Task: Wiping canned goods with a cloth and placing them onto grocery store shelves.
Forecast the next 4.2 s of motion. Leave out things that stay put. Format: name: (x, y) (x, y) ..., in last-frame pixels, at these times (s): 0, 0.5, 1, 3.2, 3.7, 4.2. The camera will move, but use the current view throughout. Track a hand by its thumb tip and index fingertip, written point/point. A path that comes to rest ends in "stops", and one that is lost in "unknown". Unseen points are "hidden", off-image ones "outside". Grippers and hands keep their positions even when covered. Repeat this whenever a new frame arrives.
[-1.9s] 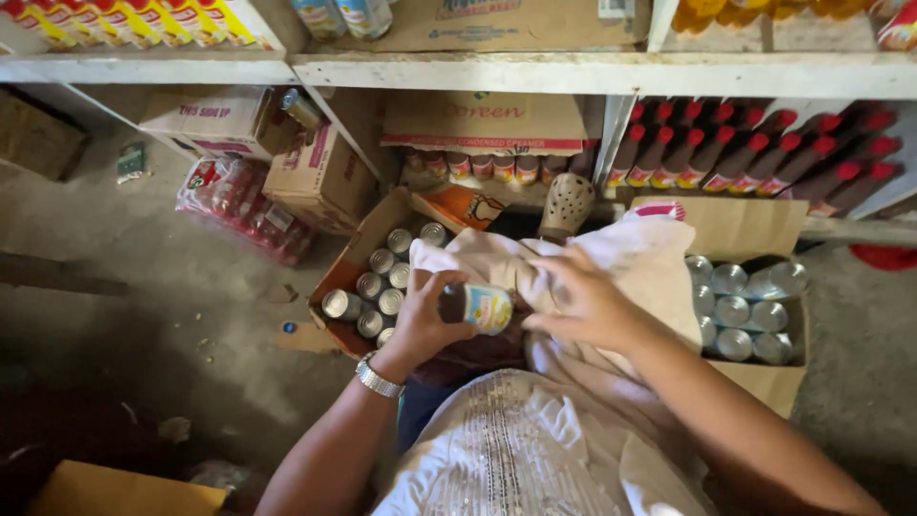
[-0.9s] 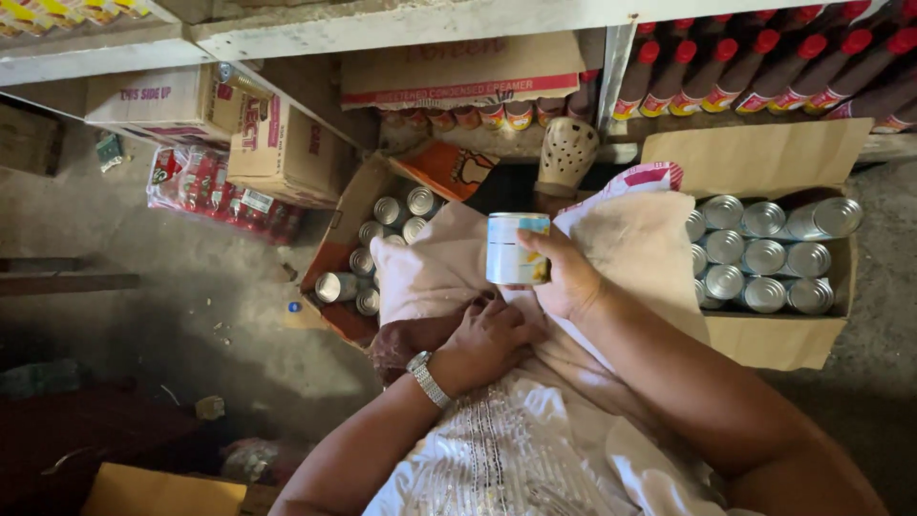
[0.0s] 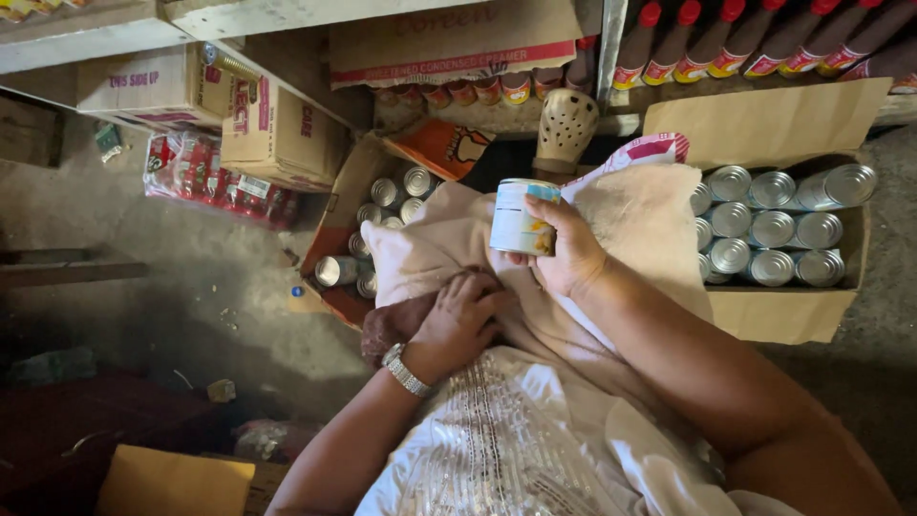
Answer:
blue and white creamer can: (524, 218) (520, 228) (473, 282) outside outside hidden
brown wiping cloth: (404, 321) (438, 305) (436, 294) hidden hidden (491, 306)
left hand: (500, 330)/(510, 301) (446, 286)/(451, 262) (435, 247)/(450, 223) unknown
right hand: (524, 196)/(526, 200) (519, 219)/(517, 202) (475, 285)/(463, 252) outside outside (425, 112)/(426, 46)

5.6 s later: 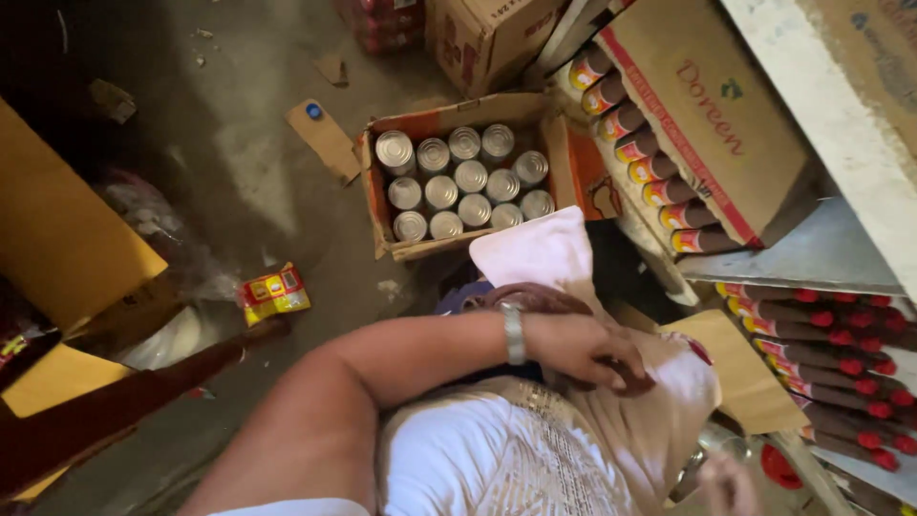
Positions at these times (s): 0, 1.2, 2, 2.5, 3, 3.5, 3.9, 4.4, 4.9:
blue and white creamer can: (396, 152) (445, 154) (756, 391) (746, 409) (722, 409) (738, 402) (697, 374) (749, 427) (748, 420)
brown wiping cloth: (542, 304) (551, 336) (569, 324) (580, 317) (529, 288) (527, 282) (547, 306) (541, 305) (525, 297)
left hand: (613, 383)/(638, 372) (428, 177)/(434, 146) (615, 368)/(692, 313) (595, 348)/(642, 335) (605, 368)/(644, 347) (639, 356)/(659, 346) (681, 416)/(721, 398) (660, 382)/(701, 349) (650, 383)/(689, 352)
right hand: (697, 496)/(708, 475) (681, 369)/(712, 353) (682, 349)/(658, 282) (727, 397)/(694, 357) (702, 397)/(674, 355) (704, 387)/(677, 351) (653, 373)/(623, 352) (695, 390)/(672, 367) (701, 398)/(677, 356)

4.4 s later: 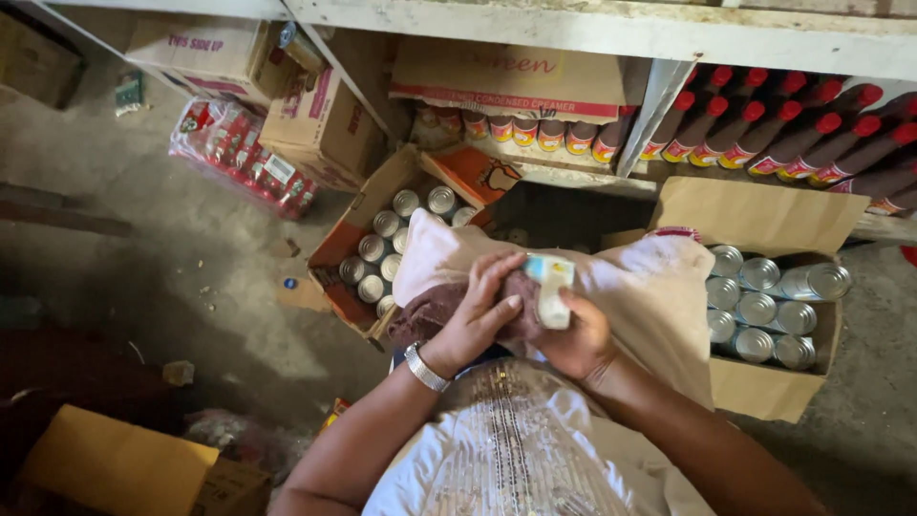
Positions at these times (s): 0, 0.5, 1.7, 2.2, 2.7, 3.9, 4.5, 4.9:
blue and white creamer can: (549, 290) (559, 281) (494, 309) (545, 278) (548, 279) (514, 327) (482, 344) (488, 306)
brown wiping cloth: (466, 308) (451, 312) (452, 340) (479, 315) (487, 311) (495, 311) (486, 293) (491, 306)
left hand: (521, 301)/(527, 255) (523, 308)/(529, 261) (490, 386)/(505, 311) (471, 355)/(481, 305) (460, 332)/(474, 310) (508, 324)/(492, 293) (495, 325)/(486, 274) (465, 273)/(496, 270)
right hand: (564, 282)/(537, 280) (581, 282)/(548, 265) (518, 338)/(480, 278) (572, 286)/(546, 253) (569, 287)/(543, 250) (490, 362)/(497, 296) (487, 379)/(466, 304) (488, 339)/(486, 266)

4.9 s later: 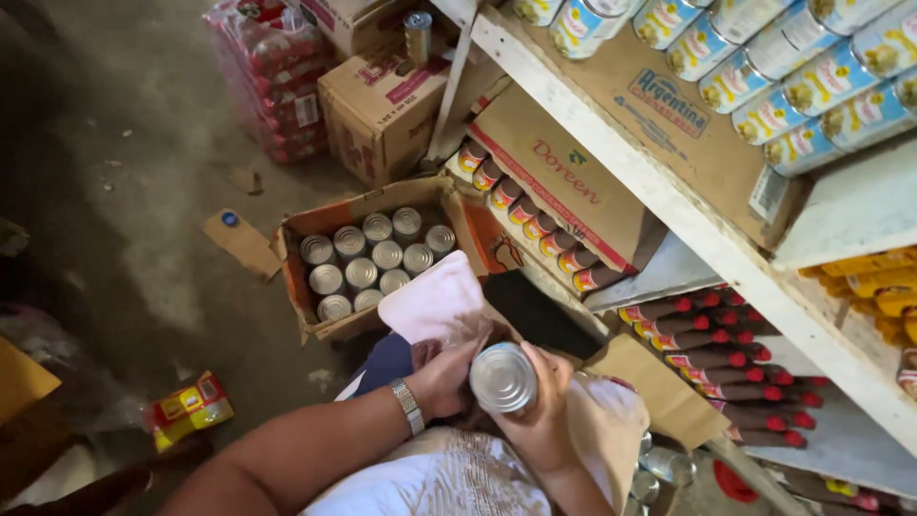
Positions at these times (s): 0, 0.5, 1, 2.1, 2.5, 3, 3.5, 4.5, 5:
blue and white creamer can: (504, 378) (539, 336) (671, 37) outside stops
brown wiping cloth: (456, 358) (467, 359) (480, 376) (488, 383) (490, 379) (485, 361) (460, 357) (496, 389) (492, 392)
left hand: (489, 332)/(512, 346) (490, 337)/(502, 346) (514, 366)/(515, 378) (523, 388)/(526, 396) (525, 386)/(531, 392) (509, 360)/(514, 369) (488, 370)/(496, 376) (493, 388)/(498, 396) (500, 406)/(504, 404)
right hand: (484, 405)/(527, 346) (511, 361)/(550, 313) (666, 84)/(723, 30) outside (600, 26)/outside (468, 256)/(468, 227) (570, 399)/(574, 371) (587, 493)/(595, 501) (562, 427)/(552, 423)

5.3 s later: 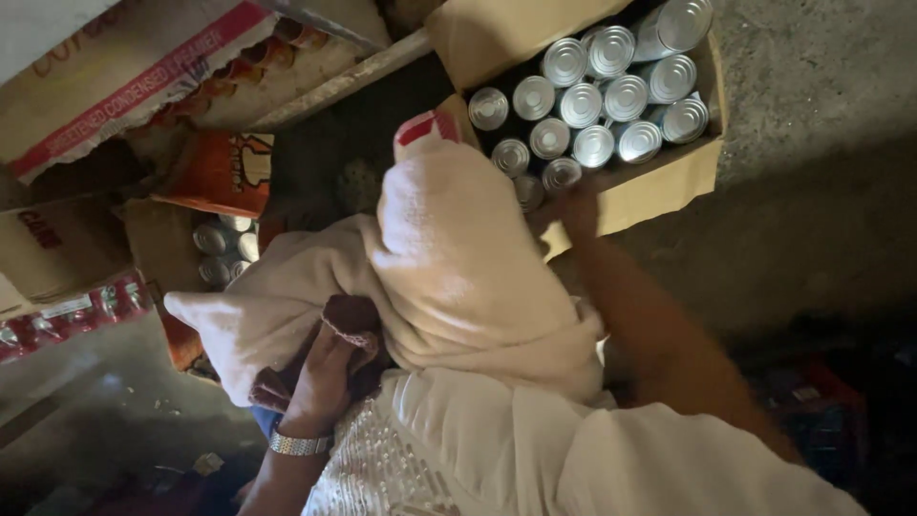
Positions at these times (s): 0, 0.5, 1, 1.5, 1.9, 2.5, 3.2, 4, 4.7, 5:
blue and white creamer can: (673, 26) (665, 9) (665, 39) (660, 264) outside outside outside outside outside outside
brown wiping cloth: (341, 344) (347, 338) (351, 339) (353, 354) (284, 415) outside (246, 466) (343, 330) (367, 304) (348, 303)
left hand: (360, 331)/(365, 323) (374, 331)/(383, 313) (381, 327)/(393, 303) (375, 335)/(391, 330) (300, 441)/(319, 409) outside/(243, 500) (268, 467)/(256, 462) (344, 323)/(345, 308) (371, 283)/(373, 265) (343, 279)/(349, 271)
right hand: (543, 179)/(560, 179) (645, 49)/outside (651, 67)/(697, 48) (717, 191)/(641, 161) (375, 495)/(314, 404) (288, 472)/(232, 397) (371, 356)/(343, 324) outside outside outside

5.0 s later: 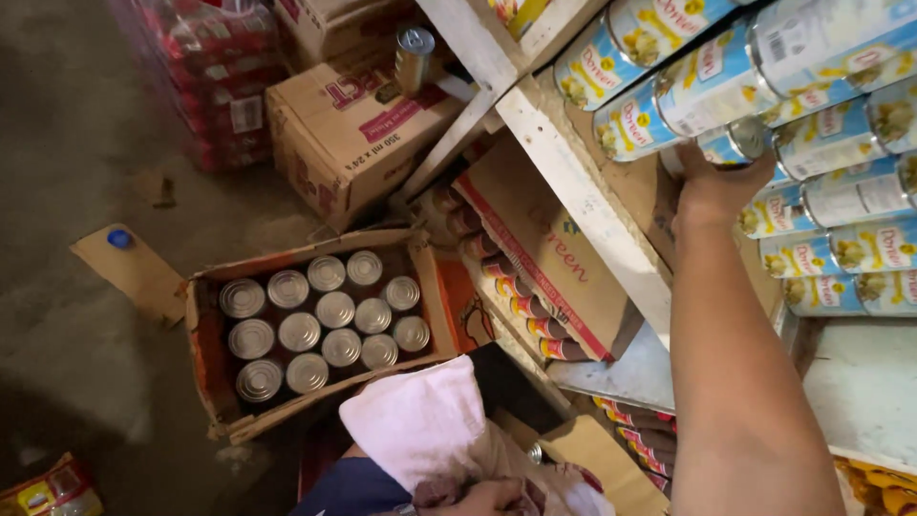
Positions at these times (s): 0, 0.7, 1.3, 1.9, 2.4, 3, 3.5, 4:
blue and white creamer can: (403, 292) (403, 292) (400, 276) (406, 277) (655, 460) (519, 510) hidden hidden
brown wiping cloth: (480, 494) (502, 490) (479, 493) (502, 481) (514, 489) outside outside outside
left hand: (515, 493)/(530, 501) (524, 500)/(542, 490) (524, 501)/(530, 500) (516, 487)/(532, 492) (534, 492)/(551, 483) outside outside outside
right hand: (688, 148)/(752, 132) (476, 283)/(484, 273) (417, 283)/(409, 265) (416, 297)/(419, 258) (718, 475)/(626, 403) (569, 458)/(562, 444) outside outside

